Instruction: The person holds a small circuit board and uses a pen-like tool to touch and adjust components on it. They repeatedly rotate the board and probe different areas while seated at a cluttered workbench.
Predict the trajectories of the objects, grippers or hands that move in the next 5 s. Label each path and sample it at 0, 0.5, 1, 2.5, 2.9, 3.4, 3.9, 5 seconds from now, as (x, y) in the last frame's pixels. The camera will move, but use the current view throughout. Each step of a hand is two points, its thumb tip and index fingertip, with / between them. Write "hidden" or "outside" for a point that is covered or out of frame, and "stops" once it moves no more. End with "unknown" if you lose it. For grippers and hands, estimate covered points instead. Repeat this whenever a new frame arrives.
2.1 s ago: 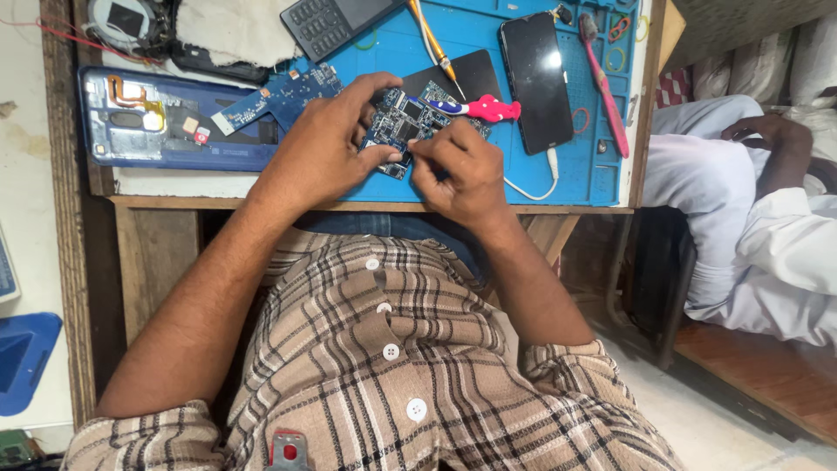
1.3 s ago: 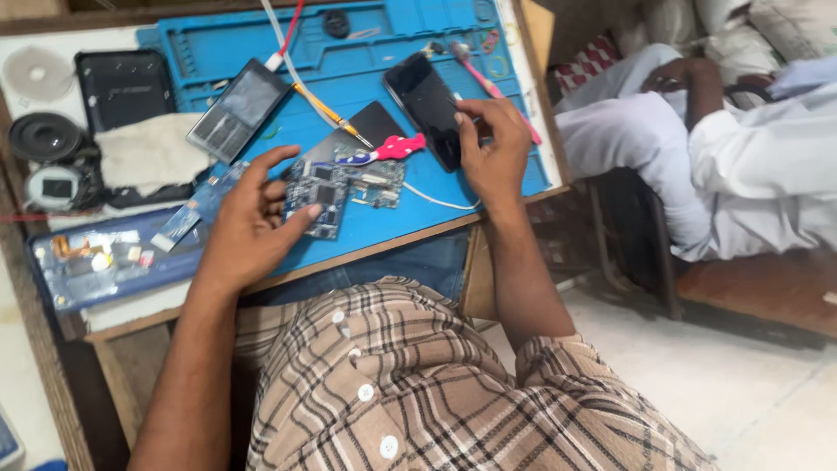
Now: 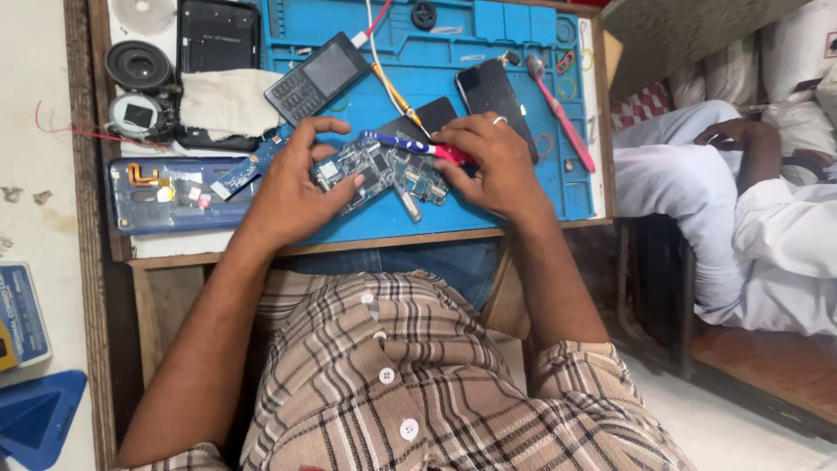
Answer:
small blue circuit board with narrow arm: (362, 171) (355, 167) (356, 169) (385, 191) (384, 193) (393, 201) (396, 202) (373, 181)
toothbrush with pink character handle: (429, 149) (408, 187) (414, 186) (432, 174) stops
left hand: (358, 183)/(345, 131) (364, 191)/(348, 123) (370, 195)/(353, 123) (374, 207)/(389, 144) (377, 207)/(376, 141) (384, 220)/(389, 169) (387, 222)/(395, 172) (387, 199)/(378, 145)
right hand: (437, 167)/(438, 142) (428, 213)/(413, 183) (425, 222)/(404, 196) (424, 214)/(434, 175) (424, 218)/(434, 178) (418, 218)/(427, 207) (418, 220)/(429, 208) (416, 204)/(420, 170)

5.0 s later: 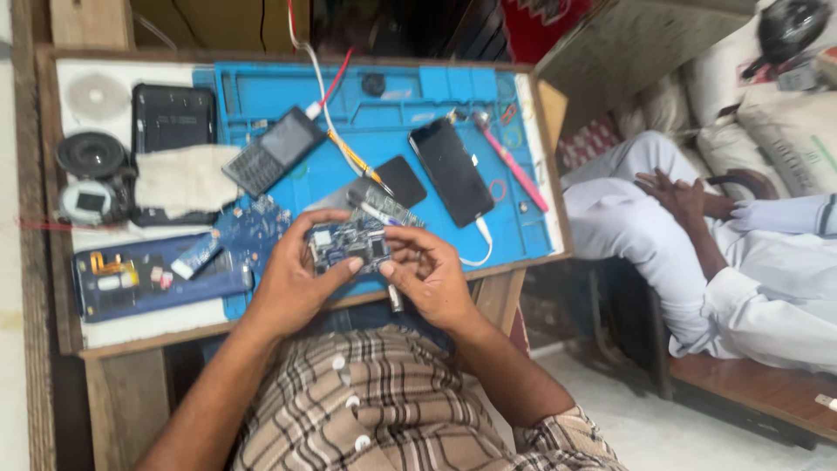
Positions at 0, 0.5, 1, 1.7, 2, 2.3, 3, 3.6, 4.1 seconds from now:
small blue circuit board with narrow arm: (349, 246) (356, 239) (318, 214) (355, 255) (370, 254) (379, 245) (369, 208) (386, 204) (338, 212)
left hand: (363, 263)/(352, 214) (362, 256)/(348, 210) (324, 245)/(313, 195) (331, 292)/(327, 240) (374, 283)/(373, 231) (386, 263)/(378, 214) (378, 220)/(352, 178) (390, 226)/(364, 175) (353, 227)/(311, 190)

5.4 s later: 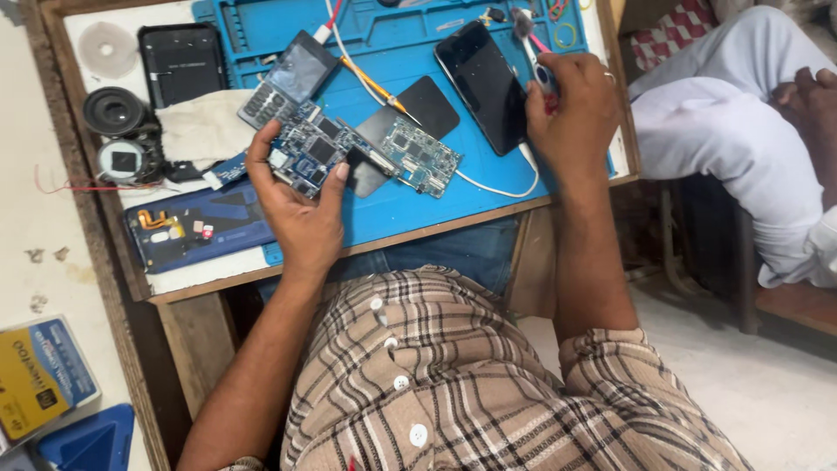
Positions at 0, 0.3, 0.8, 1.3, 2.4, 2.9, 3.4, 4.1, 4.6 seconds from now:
small blue circuit board with narrow arm: (310, 150) (347, 166) (331, 161) (257, 149) (292, 150) (302, 160) (318, 159) (328, 150) (332, 160)
toothbrush with pink character handle: (543, 76) (520, 101) stops
thin metal probe tool: hidden hidden hidden hidden hidden hidden (414, 97) (404, 118) (397, 134)
left hand: (346, 169)/(277, 125) (371, 189)/(322, 134) (358, 181)/(301, 124) (296, 177)/(206, 148) (314, 180)/(237, 116) (320, 187)/(264, 125) (335, 188)/(286, 126) (340, 176)/(300, 123) (340, 180)/(301, 141)
right hand: (531, 84)/(541, 57) (458, 137)/(466, 103) (438, 93)/(451, 22) (437, 98)/(449, 28) (438, 14)/(424, 10) (432, 19)/(425, 2) (418, 101)/(415, 93) (418, 123)/(408, 107) (406, 130)/(400, 124)

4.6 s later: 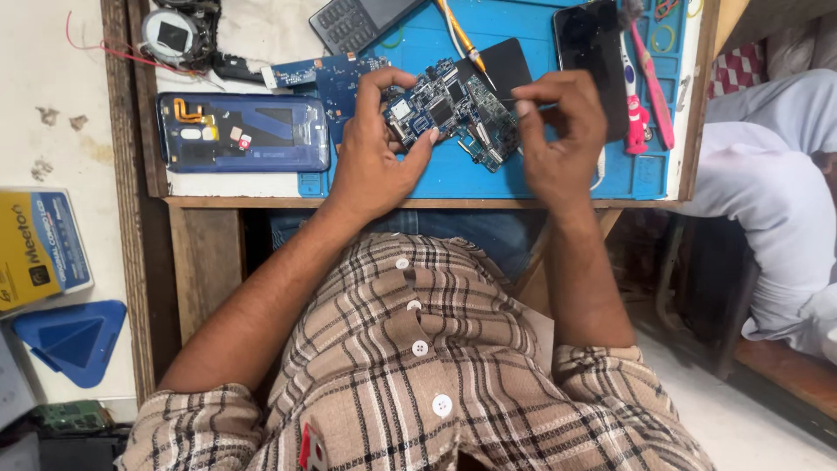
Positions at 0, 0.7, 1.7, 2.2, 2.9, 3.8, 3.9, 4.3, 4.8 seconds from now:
small blue circuit board with narrow arm: (430, 107) (428, 104) (432, 99) (434, 102) (445, 98) (437, 102) (434, 94) (432, 104) (438, 103)
thin metal probe tool: (507, 99) (452, 110) (450, 128) (464, 121) hidden hidden hidden hidden hidden
left hand: (430, 132)/(404, 77) (433, 133)/(412, 72) (437, 129)/(428, 114) (435, 121)/(429, 124) (437, 128)/(433, 112) (429, 128)/(412, 52) (427, 127)/(411, 55) (425, 135)/(413, 63) (435, 152)/(421, 67)
right hand: (518, 98)/(517, 90) (459, 116)/(463, 105) (456, 133)/(460, 125) (473, 120)/(470, 111) (470, 103)/(479, 96) (521, 59)/(520, 31) (510, 93)/(515, 64) (494, 116)/(496, 104) (473, 130)/(476, 113)

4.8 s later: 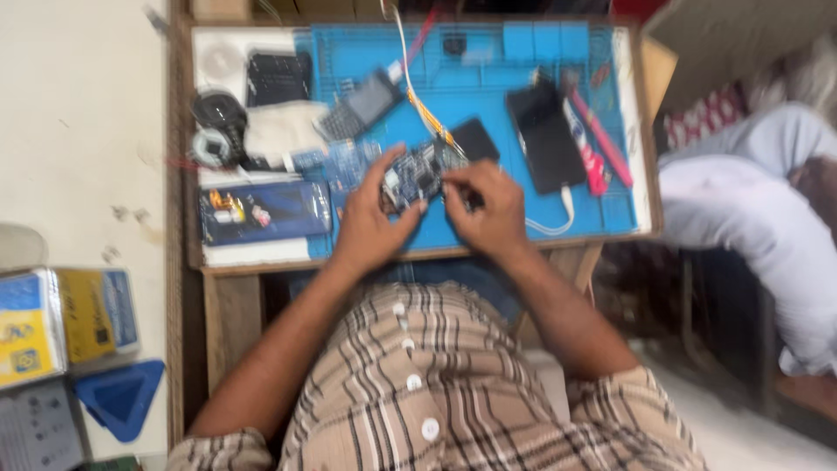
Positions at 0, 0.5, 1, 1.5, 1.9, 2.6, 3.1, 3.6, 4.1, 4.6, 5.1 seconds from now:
small blue circuit board with narrow arm: (418, 175) (416, 184) (415, 183) (414, 184) (413, 185) (416, 193) (415, 194) (417, 195) (421, 196) (418, 196) (415, 192)
thin metal probe tool: hidden (434, 192) (427, 198) (430, 194) (428, 196) (424, 190) (428, 192) (431, 197) (440, 199) (435, 203) (489, 167)
left hand: (421, 213)/(401, 151) (421, 214)/(400, 156) (421, 211)/(401, 155) (422, 211)/(400, 156) (421, 212)/(401, 156) (416, 208)/(399, 156) (424, 218)/(397, 159) (427, 224)/(405, 160) (428, 226)/(413, 167) (424, 225)/(409, 167) (398, 210)/(395, 159)
right hand: (449, 192)/(448, 179) (438, 197)/(439, 187) (433, 203)/(433, 193) (434, 202)/(433, 192) (435, 199)/(436, 192) (434, 192)/(429, 184) (438, 196)/(431, 184) (444, 198)/(436, 189) (450, 199)/(447, 193) (446, 202)/(445, 195) (497, 173)/(493, 170)

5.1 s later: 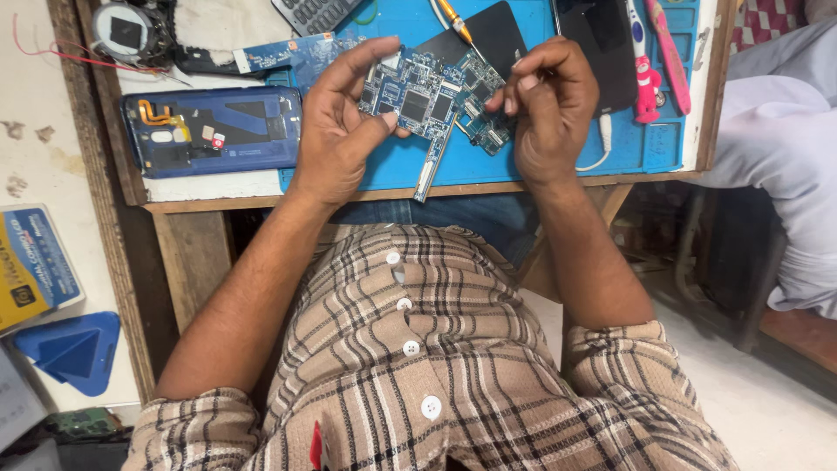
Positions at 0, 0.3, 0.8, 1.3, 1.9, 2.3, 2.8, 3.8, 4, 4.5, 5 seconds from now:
small blue circuit board with narrow arm: (413, 94) (409, 91) (398, 67) (397, 65) (418, 71) (402, 70) (394, 68) (402, 74) (415, 81) (423, 97) (421, 99)
thin metal probe tool: (518, 62) (500, 65) hidden hidden hidden hidden hidden hidden hidden (442, 90) (441, 89)
left hand: (390, 118)/(388, 42) (387, 115)/(387, 39) (382, 87)/outside (405, 93)/(357, 48) (412, 95)/(404, 64) (407, 87)/(400, 69) (402, 78)/(400, 57) (408, 89)/(404, 61) (415, 95)/(413, 72) (422, 105)/(419, 82) (426, 108)/(424, 81)
right hand: (527, 72)/(523, 66) (512, 77)/(508, 73) (477, 82)/(483, 64) (504, 59)/(505, 48) (496, 61)/(497, 52) (521, 53)/(530, 46) (505, 71)/(513, 61) (509, 66)/(507, 51) (510, 67)/(510, 52) (447, 91)/(453, 88) (446, 95)/(456, 92)

